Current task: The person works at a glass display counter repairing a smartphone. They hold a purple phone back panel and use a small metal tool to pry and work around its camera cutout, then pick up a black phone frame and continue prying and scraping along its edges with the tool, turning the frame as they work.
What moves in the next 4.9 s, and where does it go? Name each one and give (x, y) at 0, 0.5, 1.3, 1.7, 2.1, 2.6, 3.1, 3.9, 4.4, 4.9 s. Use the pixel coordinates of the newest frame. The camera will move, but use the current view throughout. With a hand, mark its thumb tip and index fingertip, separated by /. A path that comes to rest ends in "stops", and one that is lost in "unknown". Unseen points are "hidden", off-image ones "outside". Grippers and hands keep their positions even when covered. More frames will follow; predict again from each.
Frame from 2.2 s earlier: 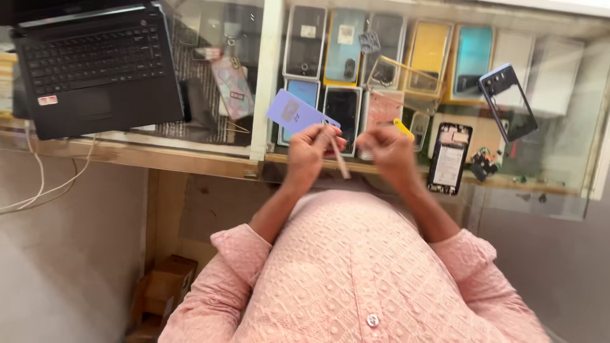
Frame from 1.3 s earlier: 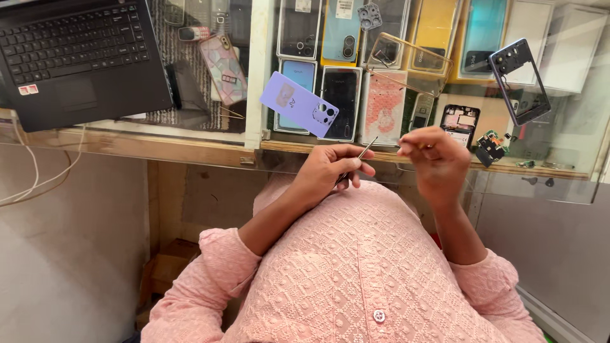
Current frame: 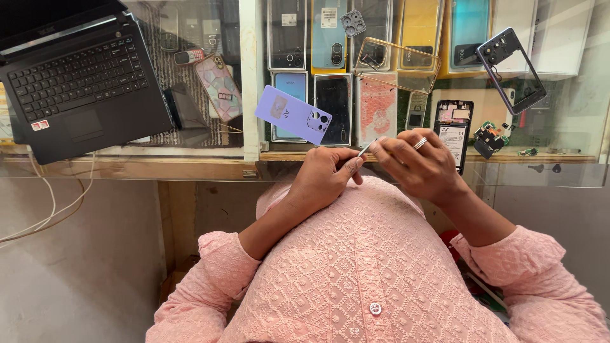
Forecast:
metal tweezers: (361, 153) (353, 155) (356, 142) (362, 121) (366, 113) (361, 107) (373, 95) (380, 88) (350, 77) (356, 66)
yellow-handled pry blade: hidden hidden (402, 123) (403, 95) (402, 94) (402, 94) (426, 64) (406, 74) (390, 72) (397, 70)
left hand: (361, 161)/(366, 161) (348, 160)/(353, 166) (358, 148)/(359, 149) (364, 126)/(365, 124) (367, 118)/(370, 117) (361, 112)/(358, 112) (372, 102)/(371, 105) (382, 94)/(384, 97) (351, 82)/(357, 92) (354, 74)/(366, 81)
right hand: (381, 154)/(376, 144) (456, 97)/(455, 100) (386, 115)/(390, 126) (392, 101)/(392, 100) (404, 80)/(401, 84) (378, 94)/(385, 93) (412, 67)/(407, 79) (398, 79)/(395, 87) (380, 69)/(382, 72) (382, 71)/(390, 69)

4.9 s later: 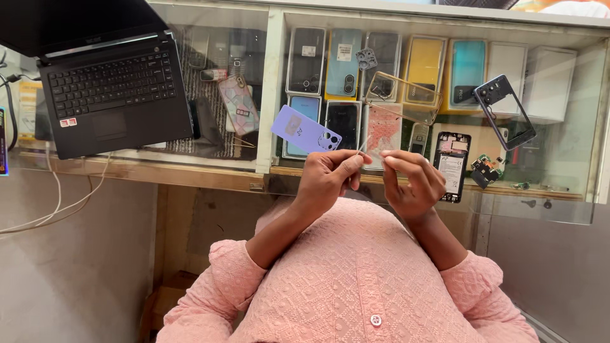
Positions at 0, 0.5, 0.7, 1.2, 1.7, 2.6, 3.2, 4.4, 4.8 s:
metal tweezers: (361, 151) (374, 170) (377, 177) (376, 194) (380, 173) (376, 177) (376, 186) (354, 185) (364, 175)
yellow-handled pry blade: (398, 147) (409, 157) (414, 163) (431, 170) (419, 160) hidden hidden (426, 169) (427, 161)
left hand: (359, 158)/(369, 163) (373, 171)/(382, 180) (374, 174)/(383, 188) (380, 181)/(384, 193) (379, 179)/(387, 189) (372, 189)/(372, 174) (376, 191)/(383, 201) (357, 173)/(348, 196) (364, 169)/(355, 191)
right hand: (383, 158)/(389, 159) (403, 158)/(408, 162) (408, 162)/(414, 177) (418, 165)/(423, 178) (417, 156)/(422, 172) (396, 172)/(403, 179) (409, 173)/(413, 180) (396, 153)/(400, 143) (404, 131)/(402, 137)

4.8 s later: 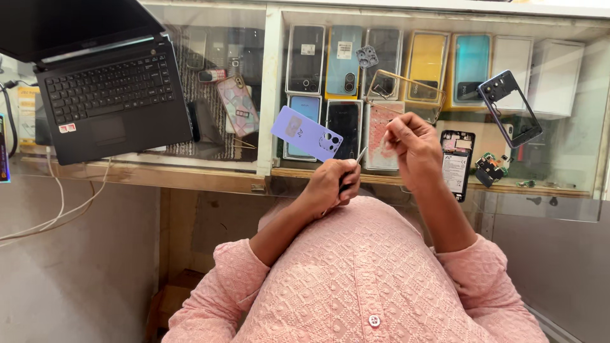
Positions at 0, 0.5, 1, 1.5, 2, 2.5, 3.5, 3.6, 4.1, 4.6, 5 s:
purple phone back panel: (307, 133) (307, 133) (307, 133) (336, 132) (350, 142) (360, 146) (351, 146) (349, 149) (348, 165) (358, 160) (354, 159)
metal tweezers: (353, 166) (352, 165) (399, 143) (406, 149) (415, 155) (425, 162) (399, 152) (399, 153) (392, 162) (403, 158) (400, 160)
yellow-handled pry blade: (409, 150) (411, 144) (413, 138) (428, 140) stops
left hand: (352, 160)/(344, 182) (347, 163)/(342, 185) (354, 155)/(351, 158) (320, 147)/(314, 136) (351, 137)/(358, 110) (354, 137)/(359, 123) (380, 155)/(386, 149) (380, 156)/(386, 149) (378, 161)/(383, 154) (389, 163)/(392, 159) (385, 165)/(388, 160)
right hand: (391, 123)/(388, 129) (396, 129)/(390, 134) (399, 133)/(390, 140) (354, 138)/(362, 138) (374, 183)/(378, 172) (427, 161)/(417, 147) (409, 161)/(405, 150) (409, 162)/(404, 152) (403, 166)/(397, 159) (412, 166)/(409, 158) (406, 166)/(402, 159)

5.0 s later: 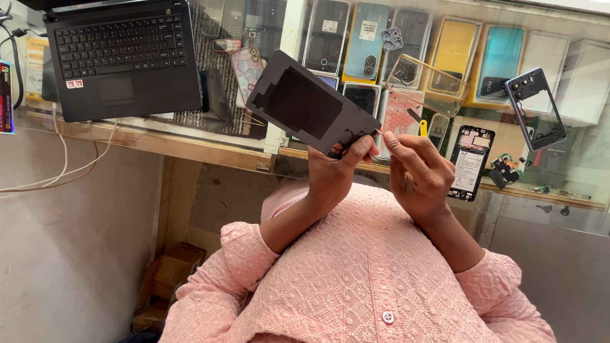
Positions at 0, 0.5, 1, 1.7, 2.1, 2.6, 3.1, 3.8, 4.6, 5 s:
purple phone back panel: (312, 106) (316, 100) (320, 95) (323, 93) (328, 93) (327, 95) (331, 93) (332, 99) (326, 98) (326, 100)
metal tweezers: (384, 135) (384, 136) (395, 131) (393, 129) (397, 129) (397, 133) (408, 147) (417, 139) (395, 145) (408, 145)
left hand: (367, 138)/(371, 134) (368, 137)/(373, 135) (378, 132)/(381, 128) (376, 131)/(380, 125) (381, 132)/(384, 127) (381, 133)/(386, 128) (383, 134)/(387, 130) (384, 139)/(387, 137) (377, 138)/(380, 142) (368, 131)/(386, 114)
right hand: (391, 143)/(386, 133) (392, 145)/(385, 134) (401, 140)/(401, 129) (404, 135)/(396, 125) (403, 134)/(400, 125) (400, 141)/(399, 126) (398, 141)/(404, 132) (407, 141)/(405, 125) (395, 147)/(398, 145) (392, 145)/(386, 144)

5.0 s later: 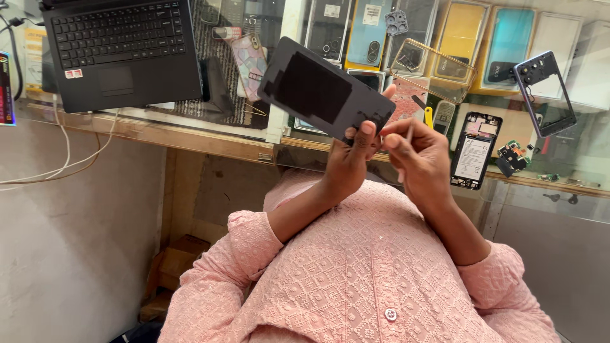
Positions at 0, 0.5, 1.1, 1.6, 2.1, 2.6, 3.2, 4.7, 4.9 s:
purple phone back panel: (326, 92) (356, 142) (339, 138) (351, 137) (349, 126) (342, 125) (324, 93) (353, 106) (352, 120)
metal tweezers: (409, 136) (430, 132) hidden hidden (393, 80) (383, 79) (360, 65) (380, 87) (373, 99)
left hand: (368, 122)/(387, 105) (263, 102)/(277, 83) (367, 119)/(371, 110) (343, 100)/(352, 71) (337, 72)/(336, 74) (330, 72)/(324, 85) (308, 63)/(304, 58) (338, 88)/(332, 85) (333, 109)/(328, 104)
right hand: (393, 136)/(387, 136) (424, 140)/(421, 144) (405, 98)/(405, 111) (392, 98)/(387, 85) (364, 93)/(365, 81) (356, 93)/(357, 80) (334, 73)/(335, 60) (361, 94)/(362, 84) (359, 106)/(359, 98)

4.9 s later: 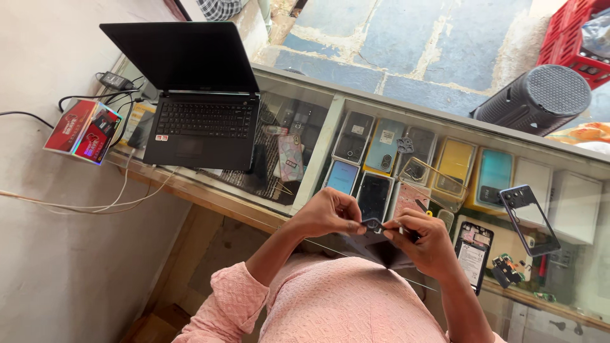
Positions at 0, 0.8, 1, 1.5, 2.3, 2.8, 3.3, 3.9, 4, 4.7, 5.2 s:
purple phone back panel: (378, 246) (357, 262) (354, 259) (363, 242) (395, 253) (358, 228) (371, 227) (373, 220) (370, 216) (366, 213) (370, 208)
metal tweezers: (400, 230) (377, 257) (375, 257) (385, 248) (386, 217) (390, 199) (413, 195) stops
left hand: (362, 232)/(357, 226) (344, 267)/(339, 261) (344, 265)/(333, 256) (354, 239)/(354, 235) (376, 232)/(375, 222) (370, 191)/(372, 192) (392, 187)/(394, 193) (394, 173)/(399, 188) (391, 170)/(396, 185) (396, 168)/(394, 187) (398, 165)/(397, 187)
right hand: (387, 234)/(387, 227) (368, 261)/(371, 256) (367, 262)/(367, 255) (376, 247)/(374, 242) (383, 226)/(373, 219) (378, 200)/(382, 192) (396, 188)/(402, 196) (399, 182)/(407, 190) stops

